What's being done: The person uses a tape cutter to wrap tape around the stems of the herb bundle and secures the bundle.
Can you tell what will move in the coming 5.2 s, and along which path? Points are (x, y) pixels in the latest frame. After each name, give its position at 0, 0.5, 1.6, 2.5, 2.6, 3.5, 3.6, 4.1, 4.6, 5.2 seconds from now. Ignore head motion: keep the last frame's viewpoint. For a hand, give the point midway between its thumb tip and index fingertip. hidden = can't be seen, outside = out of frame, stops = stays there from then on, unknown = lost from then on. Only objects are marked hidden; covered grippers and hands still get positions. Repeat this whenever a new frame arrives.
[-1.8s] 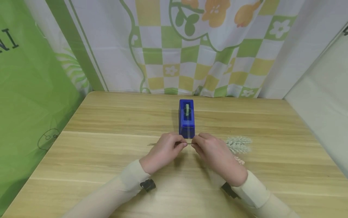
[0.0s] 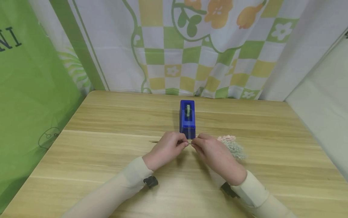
green and pink herb bundle: (229, 145) (230, 143) (231, 144) (230, 142) (230, 142) (229, 137) stops
right hand: (195, 146) (196, 145) (195, 143) (195, 141) (195, 141) (195, 139) (195, 139) (195, 139) (196, 138) (193, 135)

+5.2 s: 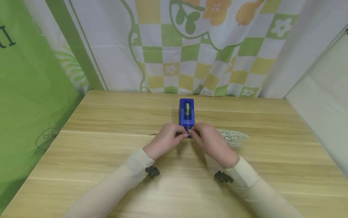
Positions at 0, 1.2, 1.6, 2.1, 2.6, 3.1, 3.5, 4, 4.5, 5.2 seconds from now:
left hand: (190, 136) (186, 123) stops

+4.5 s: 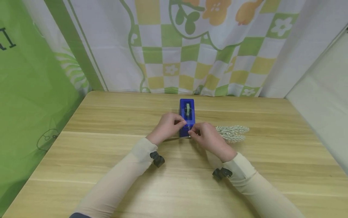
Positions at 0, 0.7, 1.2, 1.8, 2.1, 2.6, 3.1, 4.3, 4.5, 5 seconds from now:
left hand: (189, 124) (188, 124) (187, 123) (192, 133) (191, 134) stops

